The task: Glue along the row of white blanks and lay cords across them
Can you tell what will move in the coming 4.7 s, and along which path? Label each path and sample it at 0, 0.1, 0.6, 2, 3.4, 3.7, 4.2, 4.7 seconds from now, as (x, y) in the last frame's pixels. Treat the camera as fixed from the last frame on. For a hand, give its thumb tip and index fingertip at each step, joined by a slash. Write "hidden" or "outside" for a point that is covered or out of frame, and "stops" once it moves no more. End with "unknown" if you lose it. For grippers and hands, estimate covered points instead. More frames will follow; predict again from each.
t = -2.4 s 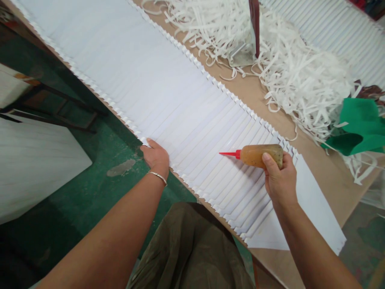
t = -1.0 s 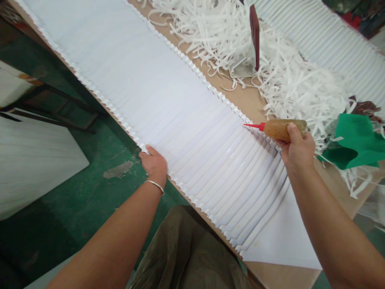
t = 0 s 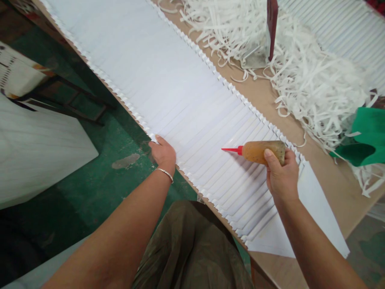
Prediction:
amber glue bottle with red nozzle: (260, 152) (255, 157) (233, 180) (274, 131) (289, 125) (280, 116) (271, 122) (248, 144)
right hand: (267, 152)/(275, 147) (260, 159)/(270, 152) (231, 189)/(250, 168) (282, 127)/(288, 127) (291, 127)/(307, 123) (288, 110)/(293, 114) (280, 115)/(286, 117) (252, 144)/(264, 140)

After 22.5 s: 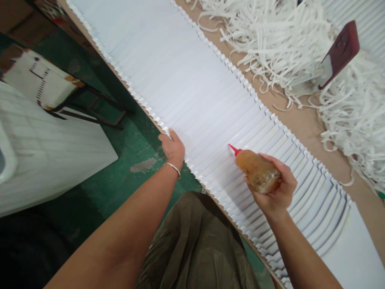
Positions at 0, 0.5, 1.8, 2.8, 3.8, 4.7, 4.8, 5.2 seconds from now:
amber glue bottle with red nozzle: (256, 169) (299, 117) (247, 150) (299, 121) (277, 113) (227, 153) (223, 156) (247, 145)
right hand: (243, 181)/(274, 161) (315, 110)/(316, 112) (247, 153)/(265, 142) (308, 119)/(322, 117) (287, 107)/(294, 108) (227, 157)/(245, 143) (221, 161)/(239, 146) (236, 158)/(262, 134)

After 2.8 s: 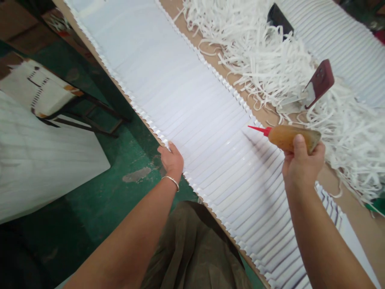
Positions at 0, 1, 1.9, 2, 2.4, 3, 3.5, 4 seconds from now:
amber glue bottle with red nozzle: (290, 139) (271, 131) (226, 168) (222, 170) (245, 162) (279, 119) (267, 122) (246, 142)
right hand: (298, 138)/(310, 136) (279, 126)/(285, 127) (226, 171)/(242, 158) (220, 176)/(237, 161) (234, 174)/(259, 152) (285, 114)/(294, 114) (274, 118)/(283, 118) (250, 142)/(262, 137)

